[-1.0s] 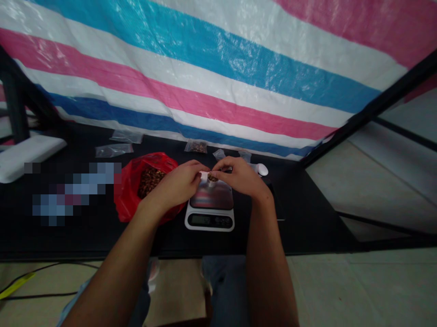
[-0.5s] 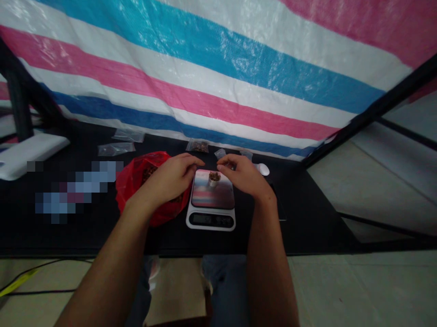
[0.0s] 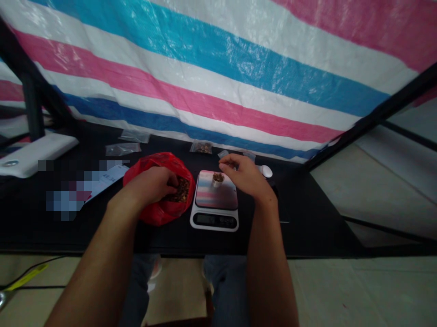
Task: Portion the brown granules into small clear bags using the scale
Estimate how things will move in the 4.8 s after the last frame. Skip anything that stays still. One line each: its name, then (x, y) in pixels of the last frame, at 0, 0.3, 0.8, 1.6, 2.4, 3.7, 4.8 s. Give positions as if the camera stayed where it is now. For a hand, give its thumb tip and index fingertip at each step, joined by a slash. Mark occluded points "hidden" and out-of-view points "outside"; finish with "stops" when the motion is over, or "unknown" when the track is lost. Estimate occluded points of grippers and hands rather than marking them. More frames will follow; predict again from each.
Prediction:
small clear zip bag: (224, 155) (224, 155) (224, 155) (224, 155) (227, 160) (190, 150) (201, 180)
right hand: (222, 165)/(218, 167) (219, 164)/(215, 165) (224, 159)/(221, 161) (227, 160)/(222, 161) (235, 158)/(230, 158) (215, 161)/(204, 160) (215, 186)/(209, 174)

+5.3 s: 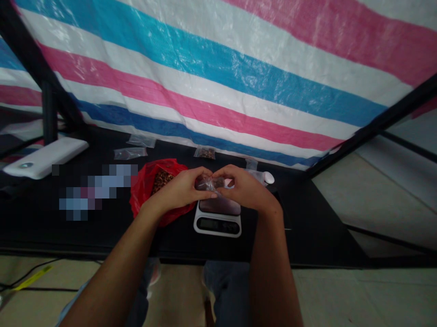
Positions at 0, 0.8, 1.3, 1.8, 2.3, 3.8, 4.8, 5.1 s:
small clear measuring cup: (219, 183) (215, 168) (222, 168) (224, 185) hidden hidden hidden (194, 171)
small clear zip bag: (206, 184) (208, 171) (207, 173) (207, 174) (208, 171) (204, 174) (210, 152) (201, 156)
left hand: (218, 195)/(215, 181) (223, 179)/(219, 153) (221, 180)/(217, 156) (215, 169)/(213, 176) (215, 168)/(214, 167) (210, 162)/(208, 166) (158, 168)/(148, 155) (163, 157)/(166, 150)
right hand: (216, 189)/(211, 180) (214, 164)/(208, 156) (221, 174)/(224, 160) (224, 191)/(223, 181) (219, 171)/(219, 174) (209, 167)/(209, 171) (218, 154)/(217, 148) (193, 173)/(187, 173)

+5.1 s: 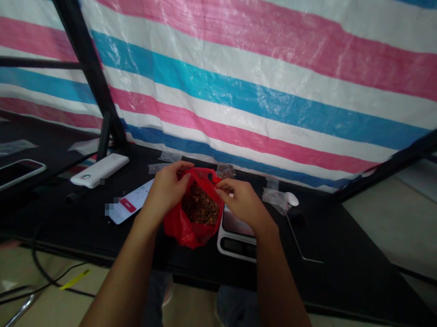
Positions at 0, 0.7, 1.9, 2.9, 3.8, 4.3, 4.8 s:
small clear measuring cup: (220, 189) hidden (229, 192) (244, 206) stops
left hand: (192, 175)/(195, 168) (192, 172)/(197, 169) (205, 191)/(210, 183) (202, 203)/(209, 206) (222, 202)/(228, 205) (218, 199)/(223, 201) (224, 198)/(229, 198)
right hand: (219, 191)/(213, 191) (200, 209)/(198, 206) (224, 196)/(220, 195) (248, 203)/(244, 203) (248, 201)/(239, 195) (239, 214)/(240, 211) (255, 202)/(250, 208)

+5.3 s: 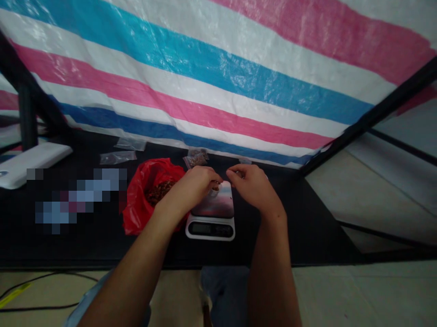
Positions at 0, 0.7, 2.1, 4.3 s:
left hand: (217, 181)/(222, 185) (220, 185)/(228, 184) (175, 200)/(179, 194) unknown
right hand: (229, 172)/(224, 176) (228, 171)/(223, 176) (213, 196)/(209, 197) (167, 201)/(164, 202)

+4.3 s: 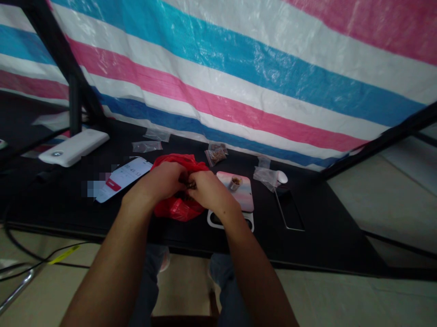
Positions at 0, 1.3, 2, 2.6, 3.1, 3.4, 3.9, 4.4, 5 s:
right hand: (191, 190)/(187, 191) (198, 189)/(192, 188) (196, 191)/(193, 192) (201, 187)/(196, 187) (238, 177)/(235, 179) (236, 178)/(233, 180) (235, 179)/(231, 175) (236, 179)/(231, 171) (239, 178)/(233, 171)

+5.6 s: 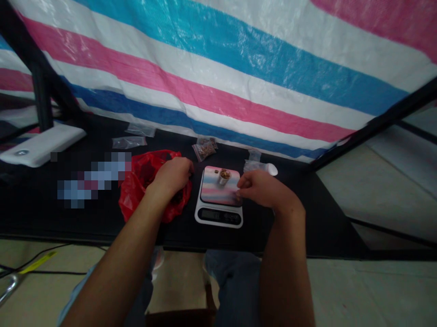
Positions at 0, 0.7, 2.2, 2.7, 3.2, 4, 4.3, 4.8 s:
left hand: (187, 173)/(193, 173) (186, 172)/(187, 174) (176, 170)/(185, 173) (218, 170)/(225, 175) (226, 171)/(232, 171) (221, 173)/(230, 171) (220, 173)/(230, 171) (215, 167)/(224, 163)
right hand: (241, 192)/(238, 191) (231, 171)/(227, 169) (216, 166)/(211, 167) (230, 173)/(226, 169) (236, 168)/(228, 166) (235, 169)/(224, 166) (235, 168)/(224, 166) (241, 162)/(233, 159)

